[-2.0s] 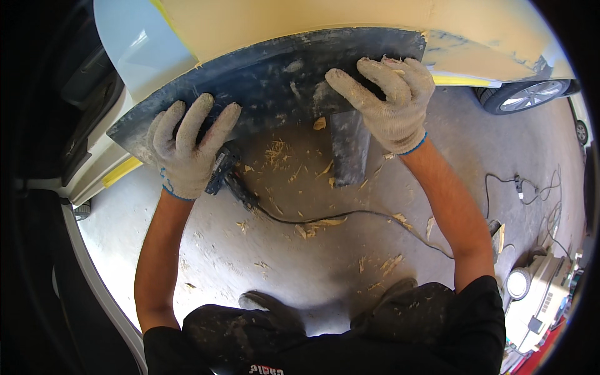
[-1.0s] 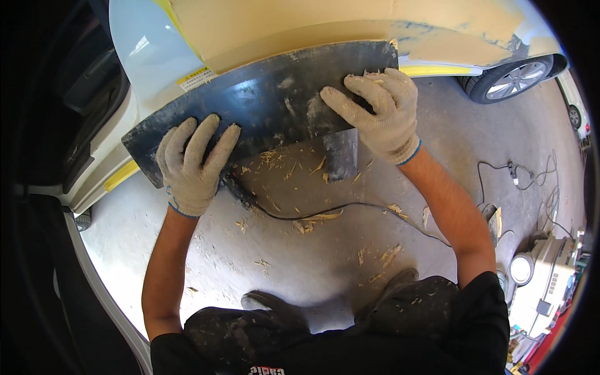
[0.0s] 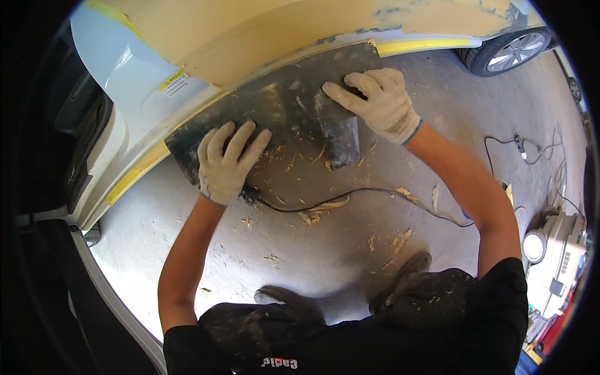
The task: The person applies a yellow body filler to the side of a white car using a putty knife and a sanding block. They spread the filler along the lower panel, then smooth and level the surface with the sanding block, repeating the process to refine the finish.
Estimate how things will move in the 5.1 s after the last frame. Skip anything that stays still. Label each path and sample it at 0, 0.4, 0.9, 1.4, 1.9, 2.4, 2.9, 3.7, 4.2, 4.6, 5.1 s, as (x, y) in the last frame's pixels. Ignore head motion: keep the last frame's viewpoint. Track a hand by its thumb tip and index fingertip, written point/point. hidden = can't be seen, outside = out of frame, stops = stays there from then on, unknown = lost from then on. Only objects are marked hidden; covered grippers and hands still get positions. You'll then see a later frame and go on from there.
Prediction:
wide dark metal spreader blade: (277, 105) (250, 111) (241, 82) (238, 79) (237, 81) (246, 81) (262, 111) (243, 82) (244, 81) (247, 88) (243, 80)
left hand: (245, 149)/(264, 133) (199, 159)/(220, 132) (197, 136)/(213, 113) (200, 130)/(216, 107) (202, 126)/(218, 105) (210, 118)/(226, 103) (230, 144)/(246, 126) (198, 131)/(218, 110) (210, 129)/(226, 108) (216, 129)/(236, 110) (209, 129)/(228, 107)
right hand: (352, 96)/(324, 89) (340, 104)/(307, 99) (336, 68)/(304, 60) (337, 60)/(306, 55) (336, 57)/(304, 55) (313, 55)/(304, 57) (333, 98)/(307, 96) (334, 62)/(310, 62) (346, 63)/(316, 58) (351, 68)/(323, 63) (342, 62)/(314, 59)

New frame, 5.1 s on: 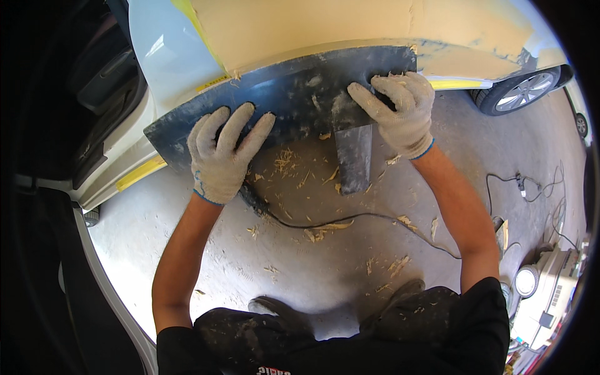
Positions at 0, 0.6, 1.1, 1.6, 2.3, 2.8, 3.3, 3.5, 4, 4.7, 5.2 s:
wide dark metal spreader blade: (284, 98) (280, 97) (281, 102) (278, 99) (281, 116) (278, 99) (281, 97) (277, 99) (278, 93) (294, 132) (283, 103)
left hand: (243, 136)/(267, 120) (241, 132)/(260, 118) (247, 135)/(267, 123) (248, 125)/(267, 115) (240, 151)/(263, 133) (228, 140)/(251, 122) (228, 139)/(252, 121) (228, 139)/(253, 121) (230, 131)/(254, 117) (261, 158)/(277, 146) (233, 143)/(256, 128)
right hand: (371, 97)/(350, 92) (361, 92)/(344, 91) (358, 100)/(340, 98) (359, 96)/(335, 93) (367, 114)/(343, 104) (366, 99)/(341, 90) (367, 96)/(341, 88) (366, 95)/(340, 87) (359, 89)/(338, 86) (365, 130)/(344, 125) (371, 103)/(348, 97)

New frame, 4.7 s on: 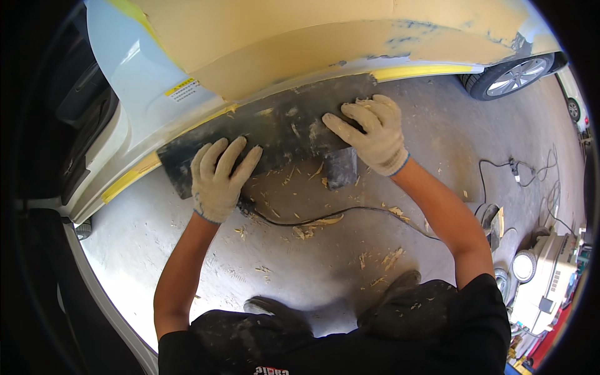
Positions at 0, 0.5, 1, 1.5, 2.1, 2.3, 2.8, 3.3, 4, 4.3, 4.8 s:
wide dark metal spreader blade: (272, 129) (254, 100) (253, 96) (258, 90) (273, 133) (273, 155) (309, 218) (313, 261) (309, 267) stops
left hand: (239, 160)/(255, 146) (207, 148)/(227, 130) (210, 141)/(230, 124) (217, 128)/(235, 115) (248, 160)/(266, 144) (244, 187)/(262, 172) (259, 247)/(285, 230) (273, 272)/(300, 264) stops
right hand: (349, 122)/(325, 119) (354, 93)/(327, 89) (353, 85)/(327, 80) (339, 76)/(327, 76) (350, 122)/(330, 115) (357, 147)/(336, 138) (363, 193)/(349, 191) (355, 248)/(355, 247) (354, 258)/(352, 257) (350, 257)/(349, 256) (348, 261)/(341, 258)

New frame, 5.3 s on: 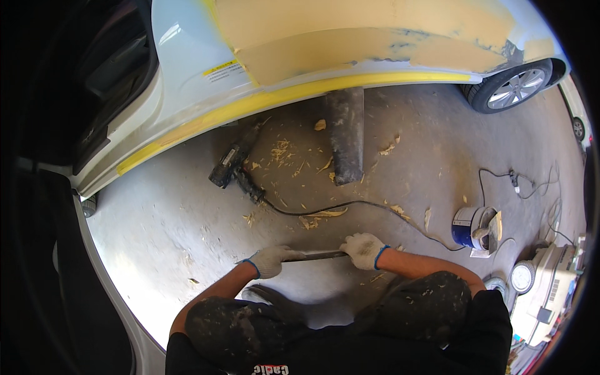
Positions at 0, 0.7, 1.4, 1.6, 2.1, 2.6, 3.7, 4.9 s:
wide dark metal spreader blade: (311, 256) (357, 219) (302, 207) (309, 201) (316, 219) (343, 195) (406, 222) (383, 203)
small metal filler spreader: (490, 219) (490, 219) (490, 219) (490, 219) (491, 226) (500, 241) (464, 220) (464, 294)
left hand: (276, 261)/(305, 255) (339, 224)/(346, 216) (307, 217)/(314, 193) (308, 209)/(322, 183) (318, 238)/(329, 212) (355, 210)/(349, 193) (431, 263)/(430, 253) (401, 171)/(400, 162)
right hand: (352, 253)/(347, 251) (374, 231)/(367, 224) (447, 297)/(449, 286) (460, 271)/(468, 261) (487, 241)/(492, 231) (503, 253)/(505, 248) (477, 237)/(474, 230) (463, 300)/(462, 288)

